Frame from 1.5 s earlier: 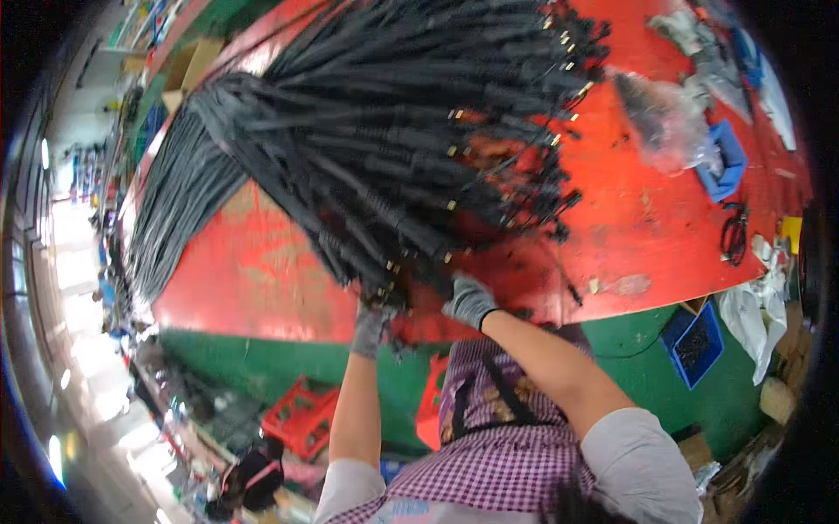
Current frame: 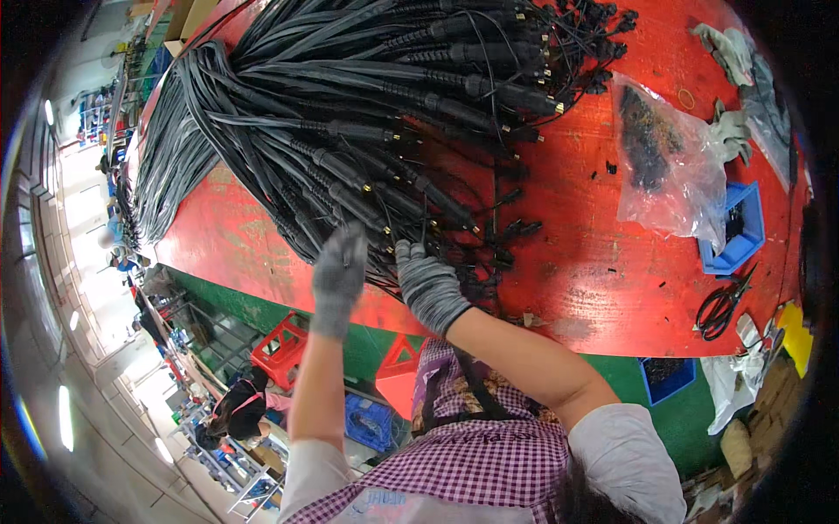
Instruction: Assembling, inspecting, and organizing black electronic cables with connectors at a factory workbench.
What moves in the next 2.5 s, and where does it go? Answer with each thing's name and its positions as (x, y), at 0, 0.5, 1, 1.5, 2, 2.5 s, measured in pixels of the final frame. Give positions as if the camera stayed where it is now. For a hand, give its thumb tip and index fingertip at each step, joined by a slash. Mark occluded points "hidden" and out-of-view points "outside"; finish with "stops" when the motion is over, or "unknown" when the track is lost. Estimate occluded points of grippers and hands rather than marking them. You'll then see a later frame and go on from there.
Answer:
bundle of black cables: (328, 190) (305, 182) (309, 180) (329, 174) (313, 184) (313, 184)
thin black cable with connector: (488, 59) (488, 59) (488, 59) (488, 59) (509, 23) (597, 5)
left hand: (361, 243)/(358, 234) (421, 238)/(396, 228) (404, 262)/(381, 244) (482, 205)/(489, 179) (563, 128)/(558, 108) (519, 248)/(515, 214)
right hand: (414, 272)/(410, 244) (395, 319)/(388, 295) (404, 321)/(391, 298) (556, 64)/(564, 51) (521, 51)/(510, 40) outside

